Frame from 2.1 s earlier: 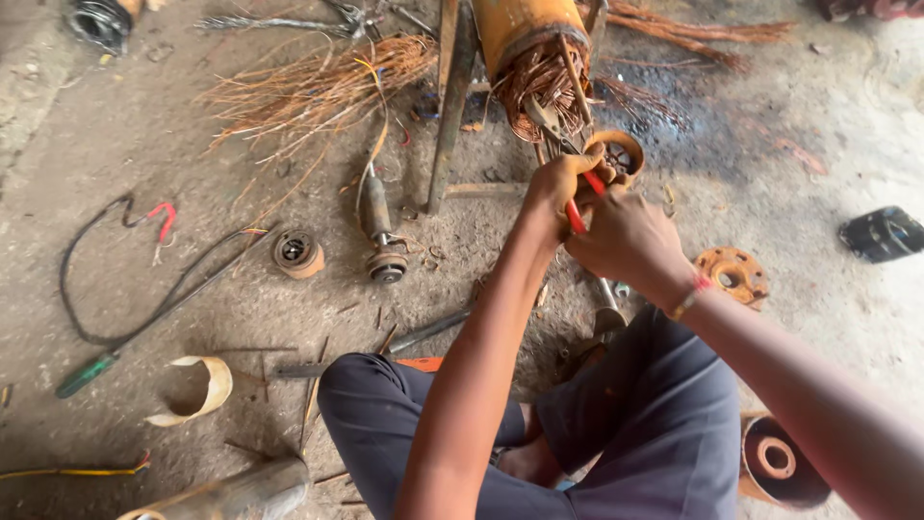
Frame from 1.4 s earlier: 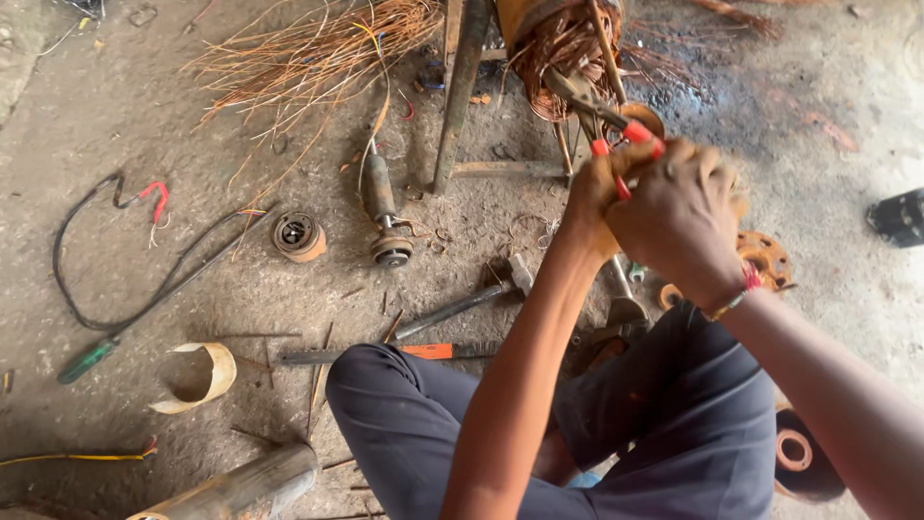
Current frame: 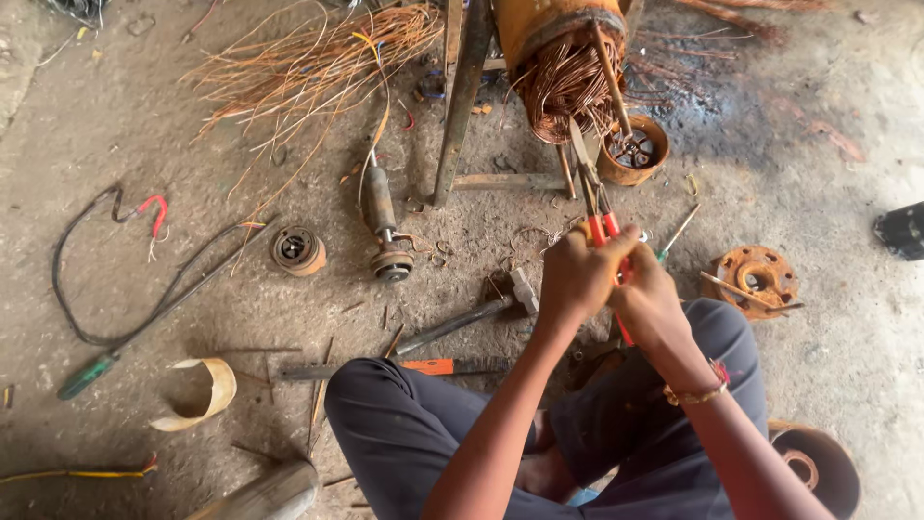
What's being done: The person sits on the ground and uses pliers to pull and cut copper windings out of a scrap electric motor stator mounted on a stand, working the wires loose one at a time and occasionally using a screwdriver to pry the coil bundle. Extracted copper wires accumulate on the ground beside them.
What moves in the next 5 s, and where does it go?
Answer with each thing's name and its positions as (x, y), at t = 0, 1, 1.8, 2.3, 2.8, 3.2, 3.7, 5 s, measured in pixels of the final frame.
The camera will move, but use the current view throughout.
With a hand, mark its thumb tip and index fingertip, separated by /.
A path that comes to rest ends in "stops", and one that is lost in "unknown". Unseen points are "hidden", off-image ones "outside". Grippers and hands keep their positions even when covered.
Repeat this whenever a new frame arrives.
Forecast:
red-handled cutting pliers: (598, 217) (567, 211) (568, 210) (570, 207) (577, 185) (583, 182) (595, 174) (620, 267)
left hand: (624, 232)/(618, 258) (562, 216)/(547, 251) (567, 205)/(555, 219) (564, 198)/(552, 214) (577, 167)/(560, 178) (597, 174)/(607, 192) (609, 158)/(618, 174) (653, 247)/(639, 278)
right hand: (598, 275)/(618, 249) (565, 285)/(584, 232) (593, 254)/(575, 227) (592, 244)/(571, 218) (606, 214)/(584, 194) (602, 206)/(580, 200) (576, 247)/(601, 249) (613, 307)/(643, 263)

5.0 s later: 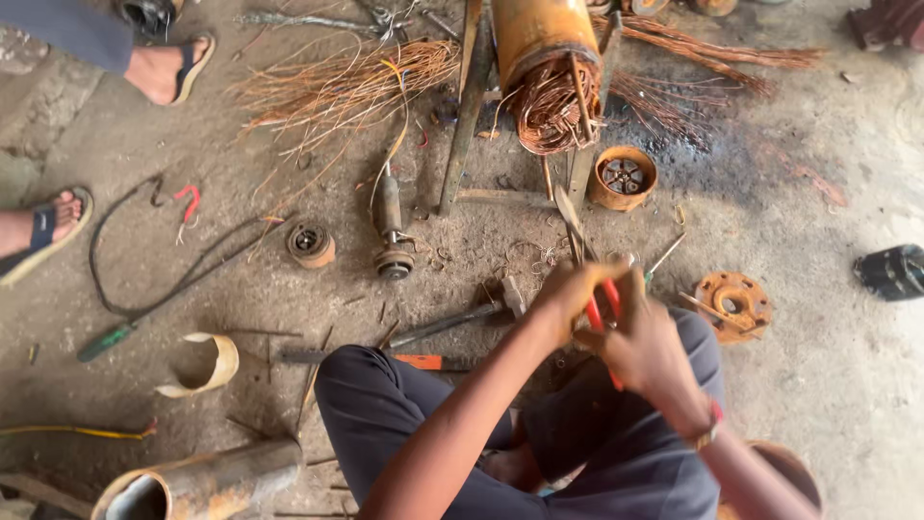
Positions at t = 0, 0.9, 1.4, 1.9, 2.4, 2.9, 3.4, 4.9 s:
red-handled cutting pliers: (593, 282) (628, 361) (617, 357) (636, 367) (596, 366) (627, 370) (632, 364) (603, 202)
left hand: (627, 264)/(613, 296) (509, 211)/(509, 192) (575, 149)/(547, 121) (631, 146)/(611, 122) (600, 177)/(603, 146) (563, 162)/(567, 112) (577, 170)/(568, 119) (545, 169)/(556, 117)
right hand: (583, 321)/(615, 279) (618, 411)/(628, 369) (608, 407)/(616, 371) (628, 413)/(635, 389) (592, 410)/(595, 377) (624, 423)/(629, 385) (637, 427)/(635, 374) (600, 256)/(598, 200)

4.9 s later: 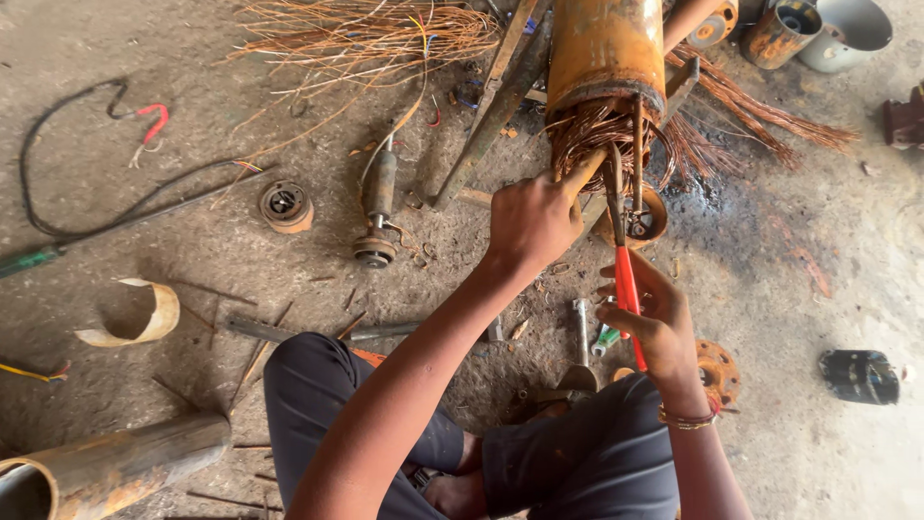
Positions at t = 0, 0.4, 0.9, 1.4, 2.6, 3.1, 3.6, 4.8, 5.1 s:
red-handled cutting pliers: (622, 254) (640, 258) (627, 248) (610, 255) (641, 263) (641, 293) (612, 281) (605, 252) (605, 257)
left hand: (568, 197)/(597, 147) (577, 198)/(595, 149) (553, 309)/(550, 305) (511, 398)/(511, 415) (648, 334)/(659, 347) (619, 362)/(623, 363) (600, 365)/(606, 375) (569, 298)/(579, 323) (577, 300)/(587, 319)
right hand: (604, 312)/(616, 248) (630, 311)/(622, 291) (618, 295)/(642, 240) (607, 313)/(573, 269) (638, 316)/(636, 291) (639, 354)/(628, 317) (607, 333)/(594, 293) (601, 299)/(618, 322) (598, 304)/(619, 326)

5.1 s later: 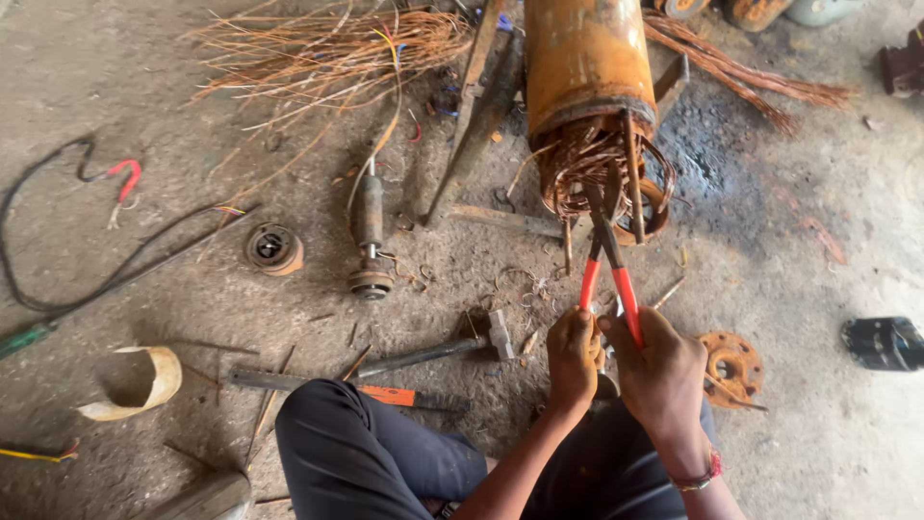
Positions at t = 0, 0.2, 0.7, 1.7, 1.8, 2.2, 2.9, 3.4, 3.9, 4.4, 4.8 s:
red-handled cutting pliers: (605, 264) (608, 266) (602, 260) (599, 248) (595, 247) (587, 247) (582, 237) (585, 249) (591, 266) (594, 258) (591, 249)
left hand: (582, 308)/(594, 327) (585, 325)/(599, 347) (576, 306)/(586, 334) (657, 359)/(604, 288) (647, 356)/(598, 292) (630, 344)/(595, 306) (619, 283)/(590, 262) (610, 307)/(586, 299) (658, 368)/(607, 299) (650, 353)/(613, 296) (634, 334)/(598, 280)
right hand: (604, 319)/(628, 339) (610, 321)/(637, 344) (598, 301)/(625, 333) (579, 277)/(576, 276) (574, 276)/(575, 278) (562, 275)/(562, 276) (555, 276)/(560, 267) (557, 287)/(576, 289) (567, 296)/(584, 303) (570, 289)/(582, 291) (566, 267)/(579, 274)

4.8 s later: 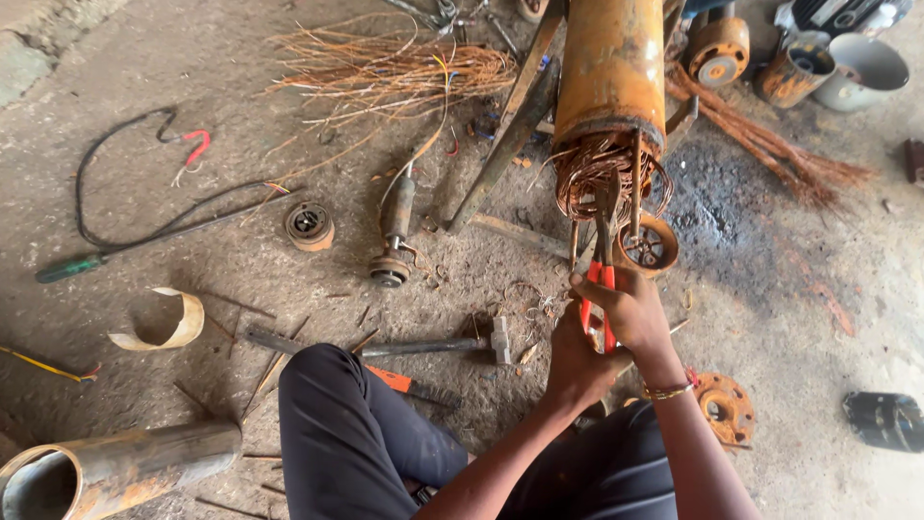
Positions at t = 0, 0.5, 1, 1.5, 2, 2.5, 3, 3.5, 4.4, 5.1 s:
red-handled cutting pliers: (601, 267) (593, 264) (588, 261) (591, 262) (584, 263) (587, 283) (556, 332) (496, 358) (538, 340) (600, 295)
left hand: (630, 349)/(603, 297) (610, 325)/(592, 300) (613, 330)/(585, 300) (564, 301)/(574, 306) (560, 291)/(575, 296) (577, 323)/(586, 321) (545, 370)/(557, 377) (492, 404)/(506, 427) (530, 391)/(545, 423) (593, 340)/(621, 374)
right hand: (575, 280)/(587, 291) (560, 303)/(565, 295) (560, 297)/(568, 291) (573, 281)/(565, 284) (550, 284)/(564, 285) (562, 308)/(566, 307) (603, 289)/(599, 286) (608, 221)/(614, 184) (626, 289)/(632, 274) (596, 303)/(577, 279)

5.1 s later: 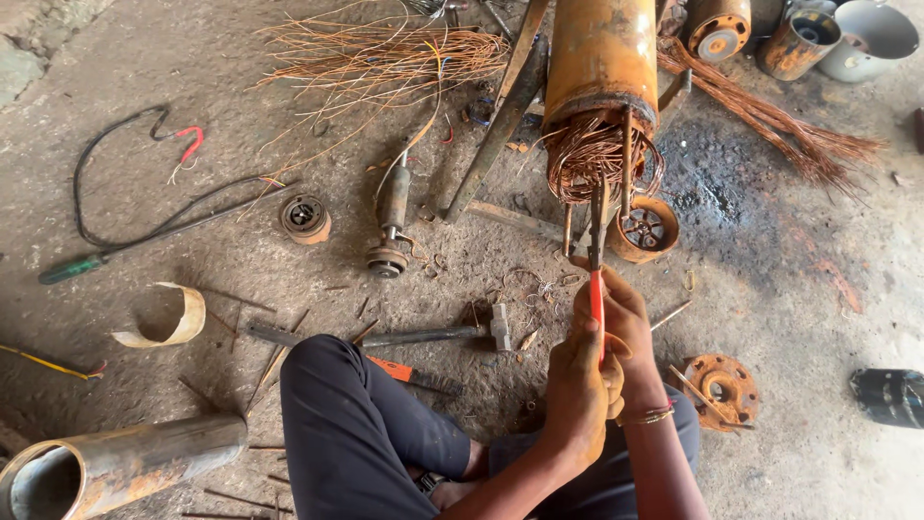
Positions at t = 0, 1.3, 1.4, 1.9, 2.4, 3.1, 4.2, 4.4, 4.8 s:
red-handled cutting pliers: (596, 277) (586, 257) (587, 254) (586, 246) (584, 249) (559, 316) (446, 397) (453, 391) (455, 393)
left hand: (590, 322)/(619, 355) (610, 323)/(595, 304) (608, 324)/(592, 297) (598, 315)/(581, 291) (601, 315)/(585, 290) (566, 384)/(554, 365) (458, 464)/(450, 433) (460, 459)/(453, 429) (466, 464)/(460, 437)
right hand: (593, 285)/(574, 262) (551, 295)/(568, 277) (551, 287)/(567, 276) (551, 279)/(564, 266) (550, 273)/(572, 269) (579, 305)/(587, 280) (610, 245)/(608, 205) (570, 208)/(618, 164) (571, 220)/(611, 173)

